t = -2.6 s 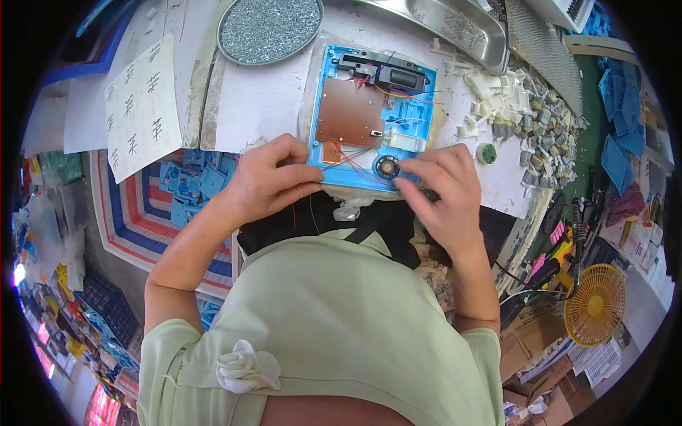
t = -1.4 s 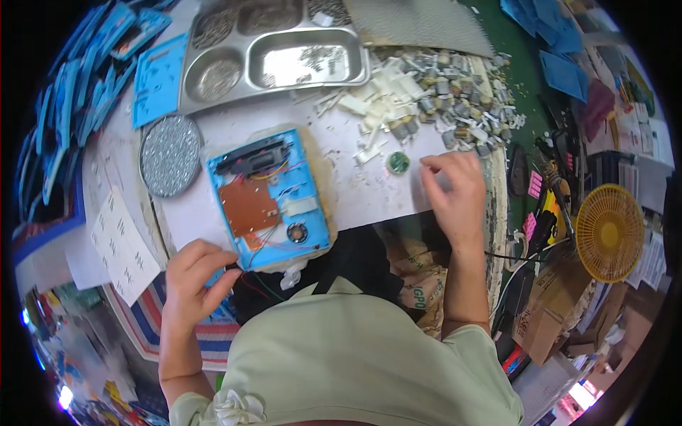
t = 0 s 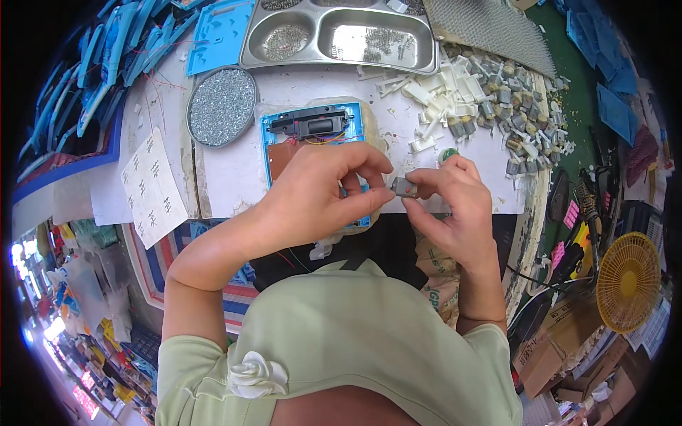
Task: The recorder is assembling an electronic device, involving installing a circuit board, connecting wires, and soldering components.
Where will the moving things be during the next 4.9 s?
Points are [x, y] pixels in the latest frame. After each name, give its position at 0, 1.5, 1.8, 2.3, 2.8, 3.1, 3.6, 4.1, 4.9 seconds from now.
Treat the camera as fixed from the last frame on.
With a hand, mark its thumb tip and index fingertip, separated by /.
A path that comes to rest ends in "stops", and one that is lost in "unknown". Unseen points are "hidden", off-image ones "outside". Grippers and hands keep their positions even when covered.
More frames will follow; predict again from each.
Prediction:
small silver motor: [404, 187] [486, 174] [470, 160] [458, 154] [376, 194] [376, 192] [370, 196] [360, 200] [373, 143]
left hand: [379, 193]/[382, 171] [445, 26]/[438, 18] [466, 29]/[462, 16] [337, 205]/[341, 196] [362, 214]/[358, 192] [358, 213]/[355, 193] [349, 205]/[345, 192] [342, 209]/[337, 195] [320, 179]/[323, 168]
right hand: [410, 199]/[412, 179] [475, 188]/[488, 158] [468, 175]/[469, 151] [463, 164]/[452, 142] [381, 209]/[371, 173] [375, 213]/[370, 172] [372, 209]/[375, 187] [368, 211]/[367, 193] [382, 153]/[381, 130]

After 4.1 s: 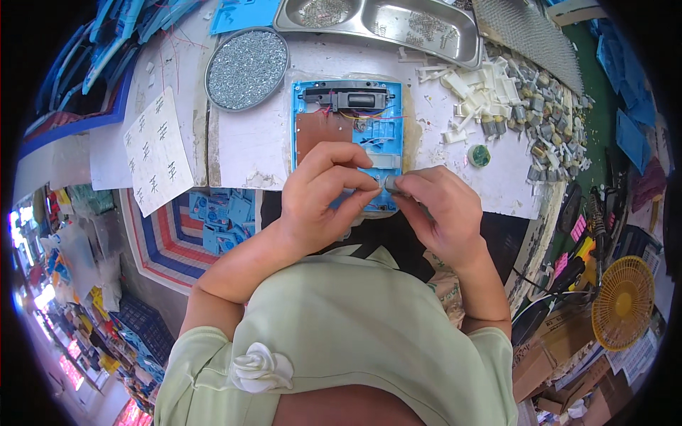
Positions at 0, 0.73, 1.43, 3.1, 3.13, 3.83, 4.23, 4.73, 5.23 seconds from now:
small silver motor: [392, 184] [409, 128] [392, 132] hidden hidden hidden hidden [385, 132] [385, 132]
black soldering iron: [599, 236] [599, 236] [599, 236] [599, 236] [599, 236] [599, 236] [599, 236] [599, 236] [596, 270]
left hand: [370, 191]/[371, 176] [349, 157]/[356, 146] [347, 181]/[359, 165] [348, 135]/[352, 121] [349, 134]/[354, 120] [343, 126]/[342, 115] [349, 135]/[354, 122] [364, 136]/[371, 127] [366, 132]/[369, 122]
right hand: [397, 197]/[403, 179] [416, 140]/[420, 117] [398, 142]/[401, 121] [372, 130]/[375, 121] [372, 130]/[375, 121] [365, 129]/[364, 115] [349, 173]/[341, 152] [580, 242]/[582, 236] [596, 281]/[602, 270]

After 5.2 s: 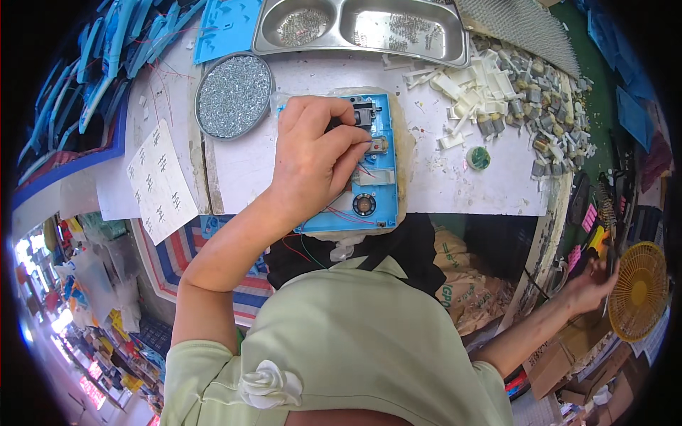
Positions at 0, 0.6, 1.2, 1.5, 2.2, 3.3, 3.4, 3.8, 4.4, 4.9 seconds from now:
black soldering iron: [610, 261] [464, 219] [448, 207] [447, 208] [458, 207] [450, 198] [452, 199] [465, 203] [460, 207] [449, 207]
left hand: [359, 147]/[360, 137] [359, 145]/[366, 136] [359, 147]/[368, 138] [360, 147]/[369, 137] [358, 146]/[368, 136] [309, 148]/[309, 125] [311, 150]/[307, 128] [351, 150]/[353, 140] [356, 163]/[365, 151] [358, 162]/[366, 151]
right hand: [611, 272]/[616, 260] [443, 218]/[458, 202] [426, 200]/[438, 185] [426, 201]/[436, 188] [439, 202]/[453, 188] [435, 197]/[452, 182] [436, 199]/[455, 183] [439, 197]/[457, 182] [436, 206]/[449, 190] [430, 210]/[443, 194]

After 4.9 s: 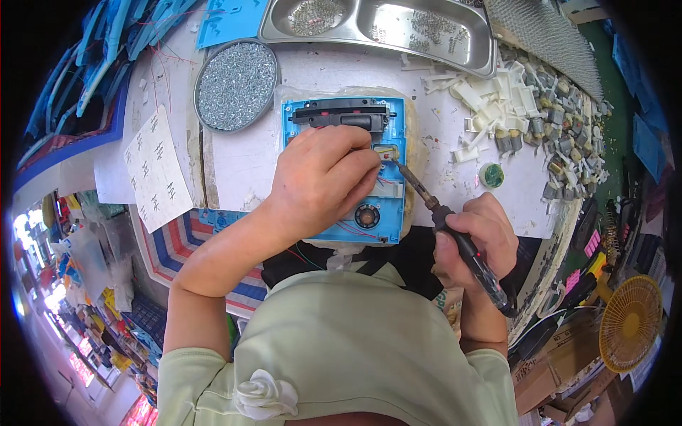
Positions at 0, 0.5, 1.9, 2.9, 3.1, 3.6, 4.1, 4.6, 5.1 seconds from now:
black soldering iron: [460, 240] [465, 242] [469, 242] [469, 242] [473, 242] [485, 248] [474, 201] [392, 123] [384, 138]
left hand: [364, 169]/[374, 159] [364, 168]/[374, 160] [361, 169]/[373, 158] [358, 182]/[371, 168] [340, 184]/[354, 171] [347, 184]/[363, 171] [343, 145]/[336, 130] [347, 144]/[339, 137] [347, 149]/[350, 144]
right hand: [436, 228]/[452, 215] [441, 230]/[458, 216] [446, 229]/[463, 216] [444, 230]/[462, 218] [450, 227]/[468, 215] [464, 233]/[486, 221] [443, 204]/[474, 165] [360, 127]/[362, 74] [363, 143]/[355, 98]

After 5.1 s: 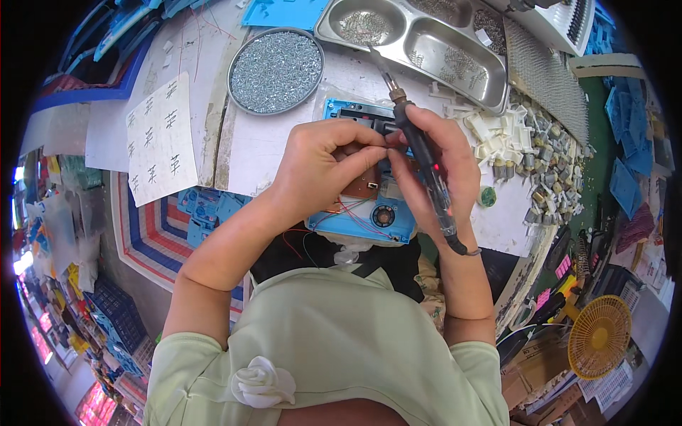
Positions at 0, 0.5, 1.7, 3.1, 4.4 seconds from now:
black soldering iron: [420, 149] [417, 156] [470, 211] [453, 223] [446, 209]
left hand: [379, 153]/[380, 149] [377, 148]/[375, 140] [368, 152]/[368, 149] [368, 150]/[367, 144] [369, 149]/[366, 141]
right hand: [395, 150]/[408, 111] [397, 152]/[405, 115] [449, 209]/[473, 182] [433, 218]/[442, 202] [426, 205]/[437, 187]

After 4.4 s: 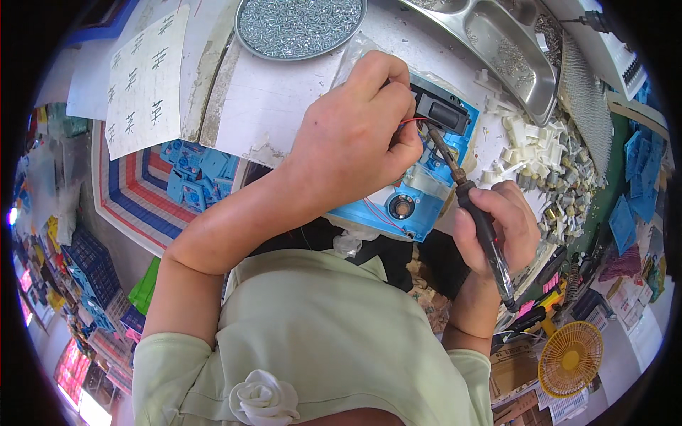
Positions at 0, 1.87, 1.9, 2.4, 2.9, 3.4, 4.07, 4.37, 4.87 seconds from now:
black soldering iron: [477, 216] [496, 204] [487, 193] [467, 177] [518, 245] [482, 256] [488, 253] [486, 249] [485, 242]
left hand: [400, 125]/[401, 116] [412, 165]/[421, 160] [412, 164]/[421, 158] [416, 167]/[417, 161] [398, 188]/[411, 181] [385, 189]/[397, 183] [385, 190]/[398, 184] [376, 192]/[397, 185] [377, 191]/[394, 184]
right hand: [455, 205]/[475, 191] [466, 205]/[508, 182] [449, 192]/[491, 165] [437, 176]/[478, 147] [498, 250]/[525, 227] [466, 255]/[472, 236] [472, 256]/[475, 233] [468, 252]/[471, 229] [468, 246]/[471, 221]

